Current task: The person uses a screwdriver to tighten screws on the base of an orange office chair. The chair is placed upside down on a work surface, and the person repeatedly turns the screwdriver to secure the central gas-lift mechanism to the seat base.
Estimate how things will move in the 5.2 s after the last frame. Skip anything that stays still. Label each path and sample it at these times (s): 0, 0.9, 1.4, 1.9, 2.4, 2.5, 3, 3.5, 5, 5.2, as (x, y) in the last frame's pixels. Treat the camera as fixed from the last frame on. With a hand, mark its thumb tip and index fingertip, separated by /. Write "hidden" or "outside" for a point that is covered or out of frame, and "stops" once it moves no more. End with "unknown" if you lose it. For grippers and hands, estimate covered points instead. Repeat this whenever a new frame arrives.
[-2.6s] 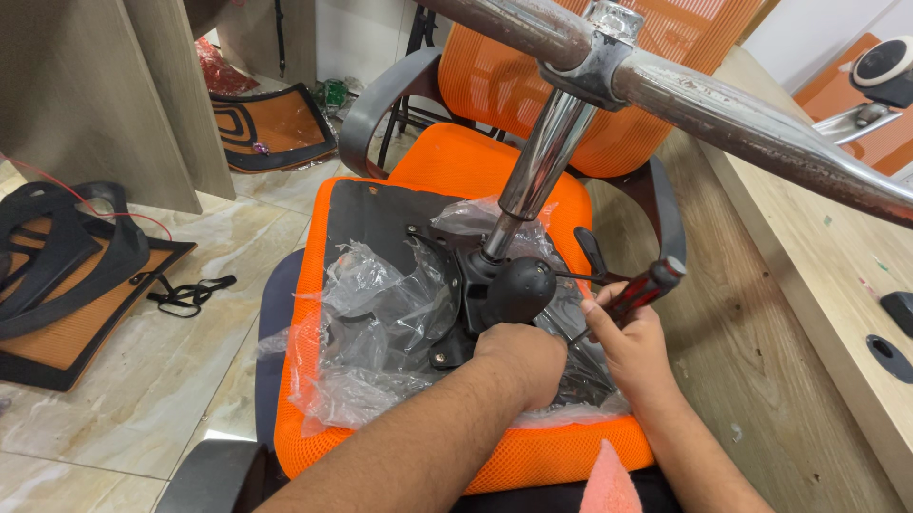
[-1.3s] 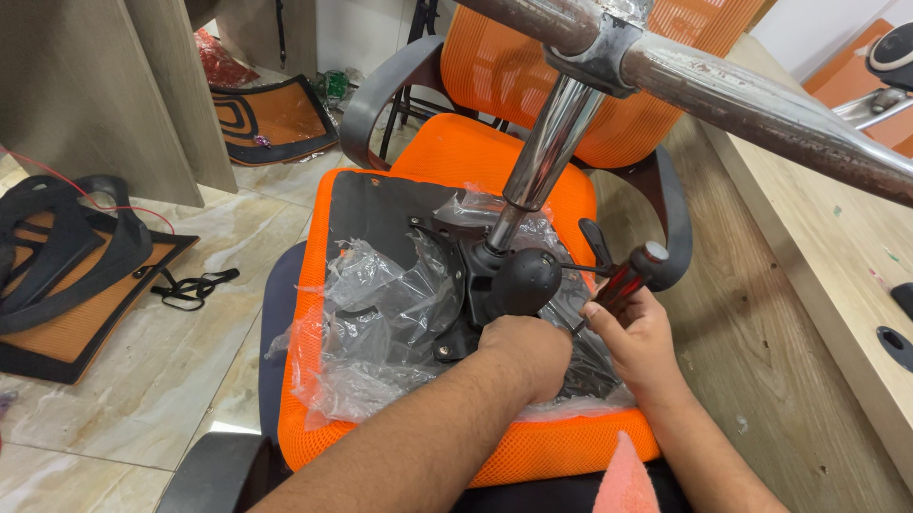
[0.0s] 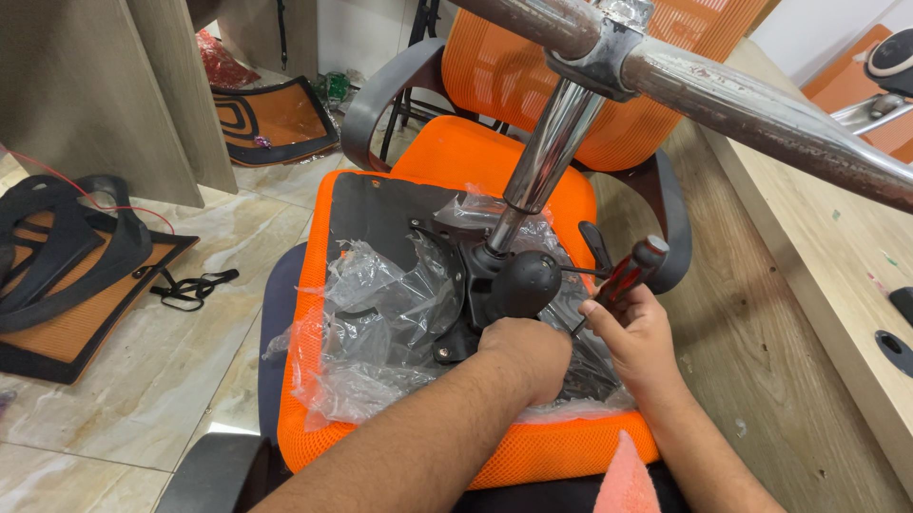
red and black screwdriver: (622, 279) (636, 281) (643, 296) (613, 271) (632, 276) (627, 275) (637, 283) (643, 293) stops
right hand: (590, 306)/(599, 291) (589, 299)/(601, 290) (586, 301)/(598, 300) (600, 303)/(583, 287) (629, 293)/(598, 288) (621, 293)/(595, 290) (618, 294)/(602, 291) (599, 295)/(602, 304) (611, 295)/(606, 300) (618, 306)/(608, 297)

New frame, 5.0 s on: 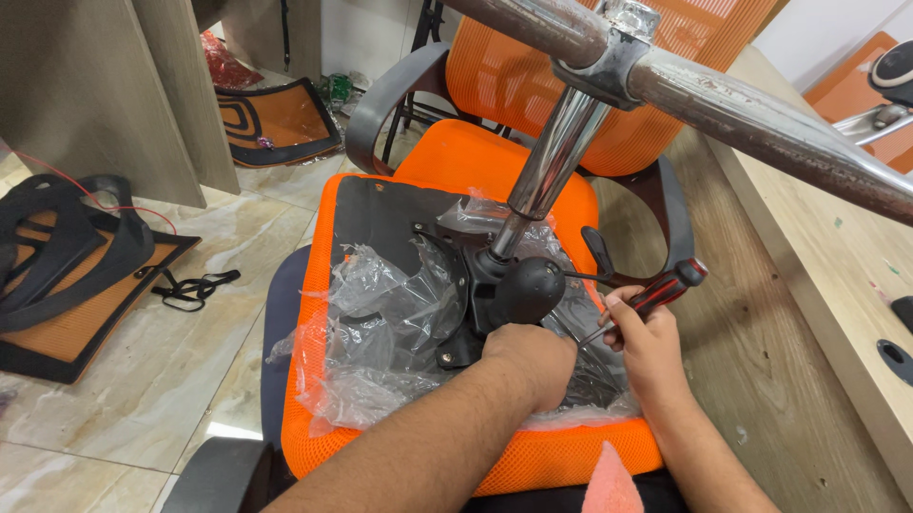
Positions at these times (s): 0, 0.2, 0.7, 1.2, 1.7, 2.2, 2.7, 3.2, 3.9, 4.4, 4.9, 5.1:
left hand: (540, 381)/(551, 363) (538, 381)/(551, 362) (538, 382)/(552, 364) (538, 384)/(548, 374) (540, 384)/(550, 370) (539, 383)/(549, 370) (538, 385)/(545, 378) (537, 387)/(543, 382) (540, 385)/(548, 375) (539, 386)/(545, 379) (540, 386)/(547, 377) (541, 382)/(550, 371)
right hand: (614, 299)/(608, 304) (621, 311)/(611, 301) (618, 301)/(609, 286) (623, 299)/(624, 282) (605, 300)/(616, 285) (609, 299)/(615, 287) (603, 302)/(604, 300) (595, 304)/(595, 303) (598, 303)/(600, 303) (597, 304)/(604, 307) (598, 306)/(605, 302) (609, 297)/(614, 295)

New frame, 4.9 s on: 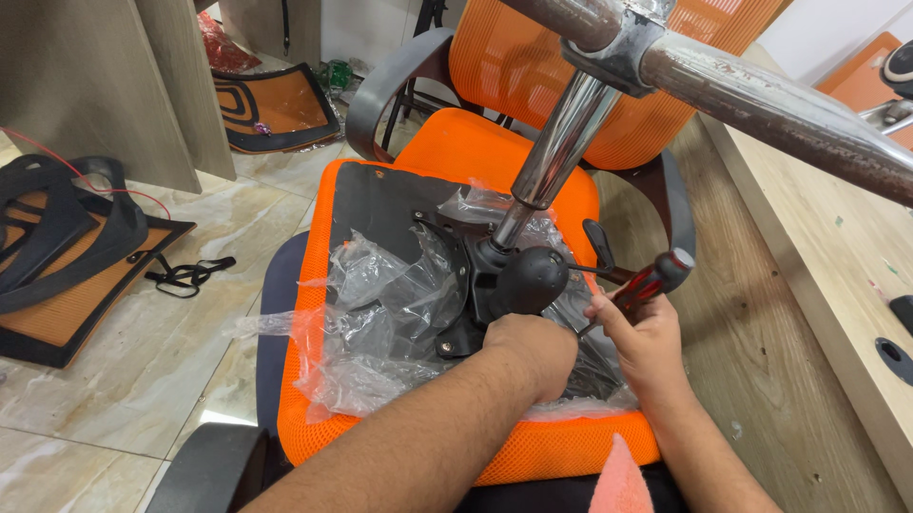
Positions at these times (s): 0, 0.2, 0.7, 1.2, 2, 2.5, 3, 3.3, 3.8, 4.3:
red and black screwdriver: (639, 291) (647, 285) (645, 282) (669, 282) (675, 284) (672, 281) (676, 282) (679, 282) (679, 282) (712, 294)
left hand: (539, 379)/(546, 370) (540, 375)/(549, 364) (542, 370)/(558, 343) (559, 360)/(575, 342) (562, 358)/(569, 343) (559, 355)/(569, 343) (562, 351)/(568, 332) (557, 356)/(564, 331) (562, 350)/(569, 323) (564, 346)/(572, 318)
right hand: (599, 300)/(606, 296) (611, 291)/(616, 290) (607, 290)/(612, 288) (649, 278)/(638, 286) (654, 279)/(644, 286) (651, 278)/(640, 283) (656, 278)/(644, 282) (658, 278)/(645, 283) (660, 277)/(645, 280) (696, 283)/(684, 284)

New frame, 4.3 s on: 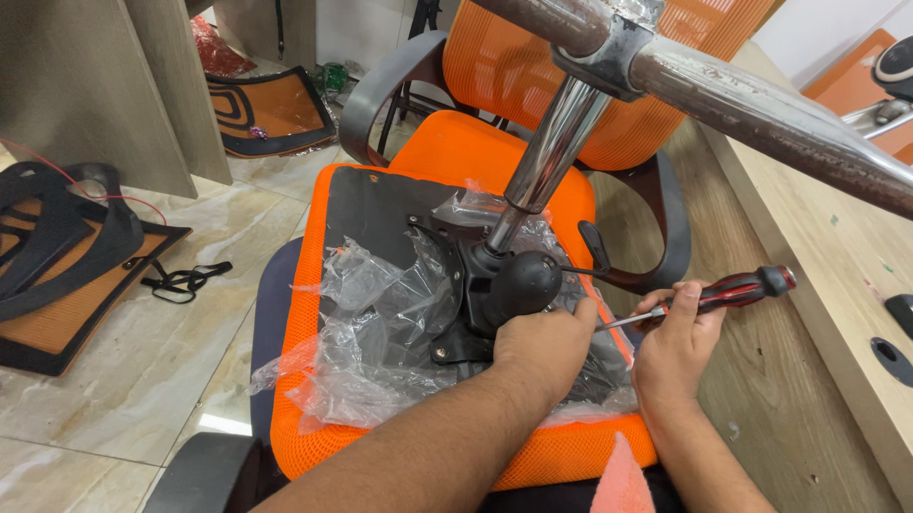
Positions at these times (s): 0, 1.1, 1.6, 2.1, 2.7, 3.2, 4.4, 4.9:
red and black screwdriver: (709, 298) (626, 257) (601, 270) (671, 267) (648, 263) (636, 262) (578, 299) (614, 255)
left hand: (561, 350)/(569, 322) (568, 380)/(559, 376) (567, 354)/(577, 343) (569, 364)/(585, 351) (561, 364)/(576, 343) (558, 368)/(570, 360) (566, 367)/(571, 362) (555, 369)/(564, 358)
right hand: (693, 286)/(681, 287) (621, 288)/(628, 273) (596, 292)/(596, 288) (671, 287)/(647, 284) (674, 275)/(631, 283) (634, 288)/(624, 284) (578, 349)/(577, 315) (617, 285)/(626, 273)

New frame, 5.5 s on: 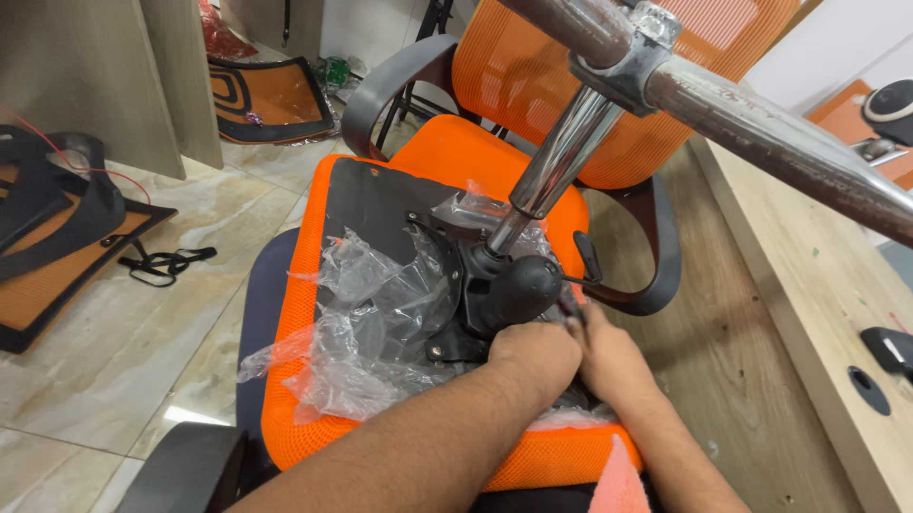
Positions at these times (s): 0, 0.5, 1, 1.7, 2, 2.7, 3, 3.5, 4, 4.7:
red and black screwdriver: (573, 313) (582, 287) (586, 282) (580, 285) (587, 284) (673, 280) (674, 294) (654, 285) stops
left hand: (551, 365)/(558, 356) (546, 374)/(555, 364) (556, 360)/(564, 351) (557, 362)/(564, 360) (559, 362)/(565, 356) (555, 365)/(563, 359) (558, 361)/(564, 352) (554, 366)/(559, 358) (560, 354)/(567, 326) (551, 370)/(554, 351)
right hand: (572, 319)/(581, 305) (587, 311)/(584, 311) (590, 307)/(582, 304) (588, 309)/(580, 307) (599, 312)/(582, 310) (657, 292)/(651, 273) (656, 308)/(648, 289) (634, 304)/(624, 288) (622, 306)/(624, 289) (617, 301)/(621, 287)

